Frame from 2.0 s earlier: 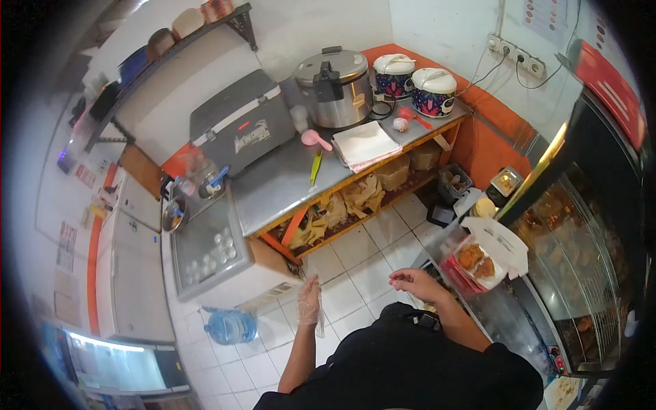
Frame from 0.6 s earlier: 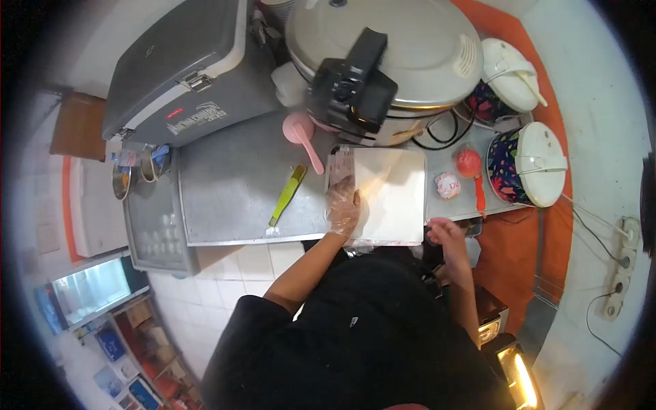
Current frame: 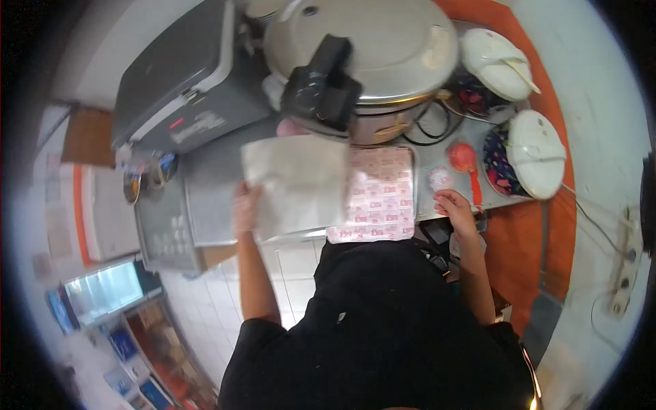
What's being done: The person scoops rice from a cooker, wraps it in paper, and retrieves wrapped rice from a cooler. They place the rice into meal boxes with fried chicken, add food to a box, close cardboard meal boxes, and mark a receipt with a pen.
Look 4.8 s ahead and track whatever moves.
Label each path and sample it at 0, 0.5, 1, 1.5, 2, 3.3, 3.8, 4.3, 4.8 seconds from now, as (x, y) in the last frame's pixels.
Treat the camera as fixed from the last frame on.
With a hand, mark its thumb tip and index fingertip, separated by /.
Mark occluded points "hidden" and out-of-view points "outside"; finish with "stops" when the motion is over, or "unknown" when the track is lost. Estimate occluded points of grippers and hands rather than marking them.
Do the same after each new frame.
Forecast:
white paper sheet: (295, 184) (281, 187) stops
red rice mold cup: (462, 157) (461, 155) (455, 155) (447, 135) (446, 125) (450, 56) (446, 57) (480, 50) (491, 61)
white rice paddle: (522, 76) (522, 76) (515, 66) (492, 34) (521, 14) (493, 73) (492, 72) (515, 77) (508, 74)
white rice cooker lid: (496, 65) (496, 65) (496, 65) (504, 69) (535, 45) (549, 47) stops
left hand: (258, 188)/(248, 182) (319, 173)/(318, 158) (472, 164)/(468, 155) (475, 146)/(459, 119) (472, 129)/(455, 105) (477, 49)/(460, 44) (472, 52)/(454, 47) (507, 48)/(487, 38) (499, 41)/(506, 46)
right hand: (439, 198)/(436, 194) (466, 158)/(469, 147) (527, 79)/(528, 69) (508, 50)/(507, 42) (543, 20)/(535, 23) (492, 63)/(493, 70) (493, 64)/(494, 71) (518, 69)/(517, 76) (524, 94)/(518, 83)

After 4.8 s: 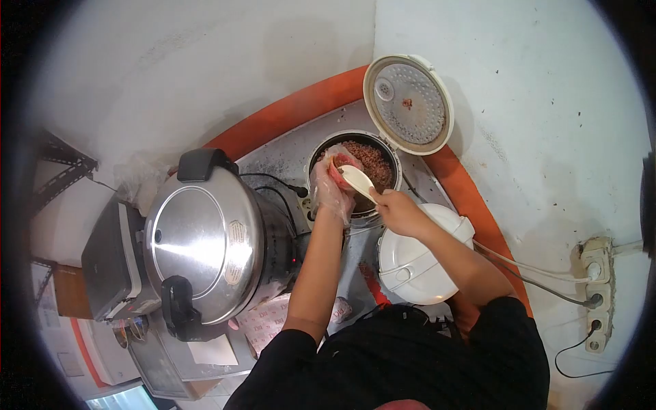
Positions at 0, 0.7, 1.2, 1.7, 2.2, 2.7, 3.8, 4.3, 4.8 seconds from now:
red rice mold cup: (343, 172) (297, 177) (305, 178) (344, 168) (333, 169) (315, 204) (283, 346) (280, 329) (273, 338)
white rice paddle: (361, 183) (343, 165) (351, 168) (356, 169) (375, 188) (450, 78) (369, 173) (367, 179) (367, 179)
white rice cooker lid: (408, 105) (408, 105) (408, 105) (408, 105) (408, 105) (408, 105) (350, 174) (345, 178) (345, 178)
left hand: (329, 158)/(342, 155) (275, 171)/(287, 160) (291, 164)/(295, 159) (333, 156)/(344, 155) (314, 163)/(327, 152) (291, 210)/(316, 184) (265, 352)/(274, 338) (280, 346)/(261, 328) (274, 345)/(260, 328)
right hand: (379, 205)/(370, 193) (348, 162)/(352, 162) (357, 168)/(361, 176) (365, 195)/(366, 183) (390, 213)/(383, 200) (443, 112)/(451, 98) (398, 183)/(383, 166) (286, 330)/(279, 314) (279, 345)/(265, 334)

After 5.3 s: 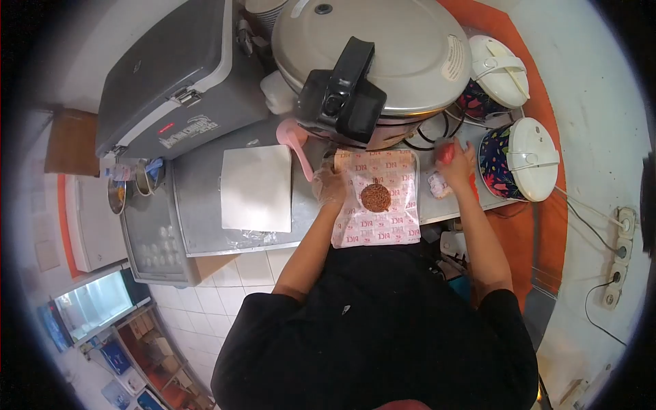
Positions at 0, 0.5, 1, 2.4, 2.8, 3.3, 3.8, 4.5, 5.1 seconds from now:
red rice mold cup: (447, 154) (462, 153) stops
pink printed rice wrapper: (376, 198) (370, 199) (368, 202) (370, 201) (367, 200) (384, 195) (364, 174) (373, 207) (377, 216)
left hand: (338, 168)/(330, 163) (355, 183)/(352, 173) (355, 180)/(354, 172) (352, 180)/(346, 170) (359, 182)/(355, 164) (367, 182)/(364, 176) (343, 169)/(340, 167) (354, 216)/(342, 215) (379, 223)/(372, 204)
right hand: (441, 159)/(456, 140) (360, 176)/(368, 169) (358, 176)/(363, 167) (358, 176)/(368, 171) (361, 175)/(367, 165) (407, 178)/(410, 167) (353, 192)/(348, 180) (390, 215)/(383, 197) (384, 218)/(380, 213)

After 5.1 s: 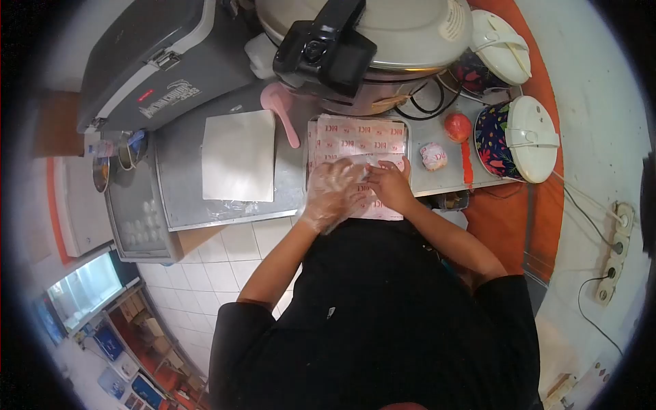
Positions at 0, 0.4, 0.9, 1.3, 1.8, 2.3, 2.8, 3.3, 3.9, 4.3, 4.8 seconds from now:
white paper sheet: (239, 156) (239, 156) (239, 156) (239, 156) (239, 156) (239, 156) (239, 156) (239, 156) (228, 162) (223, 158) (319, 163)
pink printed rice wrapper: (364, 184) (359, 170) (360, 171) (361, 171) (362, 170) (361, 164) (400, 171) (304, 183) (201, 236) (192, 213) (197, 206)
left hand: (366, 192)/(359, 171) (344, 164)/(337, 160) (343, 168)/(341, 163) (342, 180)/(339, 169) (347, 174)/(343, 171) (348, 190)/(349, 176) (373, 192)/(371, 177) (304, 184)/(305, 174) (198, 238)/(204, 228) (189, 216)/(192, 203) (193, 207)/(198, 197)
right hand: (372, 188)/(368, 182) (380, 165)/(381, 160) (380, 163)/(379, 160) (387, 182)/(379, 167) (377, 163)/(382, 160) (351, 175)/(367, 157) (389, 182)/(397, 162) (320, 150)/(319, 143) (251, 154)/(263, 141) (237, 143)/(251, 131) (340, 153)/(347, 129)

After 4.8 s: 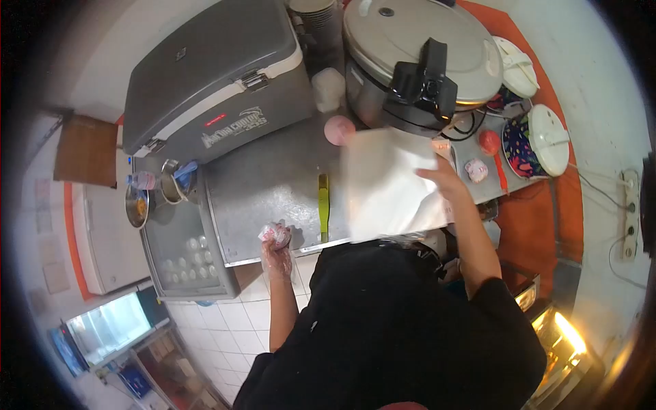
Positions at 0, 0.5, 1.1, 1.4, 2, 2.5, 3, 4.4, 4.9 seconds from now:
white paper sheet: (395, 184) (421, 183) (418, 193) stops
pink printed rice wrapper: (275, 235) (273, 200) (285, 205) (291, 204) stops
gray cooler lid: (210, 70) (210, 70) (210, 70) (199, 67) (171, 8) (177, 19) (175, 24) (170, 22) (170, 20)
bunch of three white wrapped rice balls: hidden hidden hidden hidden (134, 104) (220, 105) (195, 101) (198, 117) (192, 116)
left hand: (271, 236)/(273, 226) (264, 202)/(272, 189) (197, 182)/(177, 166) (139, 149)/(126, 128) (90, 92)/(85, 80) (83, 58)/(80, 49) (84, 64)/(81, 55) (89, 62)/(87, 55) (89, 60)/(87, 54)
right hand: (417, 173)/(417, 152) (392, 165)/(393, 154) (273, 210)/(291, 195) (284, 208)/(297, 184) (139, 111)/(139, 108) (209, 96)/(214, 91) (188, 103)/(191, 91) (188, 128)/(201, 130) (185, 127)/(194, 134)

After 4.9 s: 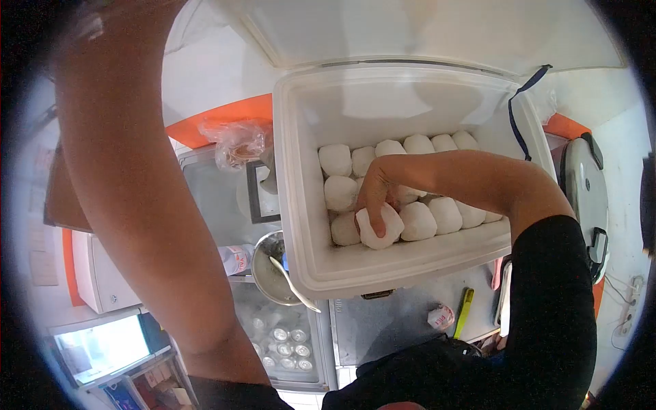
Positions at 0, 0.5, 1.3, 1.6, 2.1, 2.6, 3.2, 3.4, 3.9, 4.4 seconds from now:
pink printed rice wrapper: (441, 318) (441, 318) (441, 318) (437, 318) (523, 300) (545, 284) (565, 332) (541, 400) outside outside
rice ball in pink printed paper: (553, 280) (553, 280) (553, 280) (553, 280) (553, 280) (553, 281) (561, 337) (532, 409) outside outside
gray cooler lid: (420, 29) (438, 14) (469, 192) (488, 184) (488, 184) (488, 184) hidden hidden hidden hidden
bunch of three white wrapped rice balls: (382, 213) (378, 204) (511, 360) (498, 376) (528, 384) (525, 385) outside outside outside outside
right hand: (383, 238)/(365, 234) (381, 225)/(357, 222) (530, 376)/(523, 350) (515, 389)/(504, 365) (528, 400)/(530, 379) (519, 405)/(528, 381) outside outside outside outside

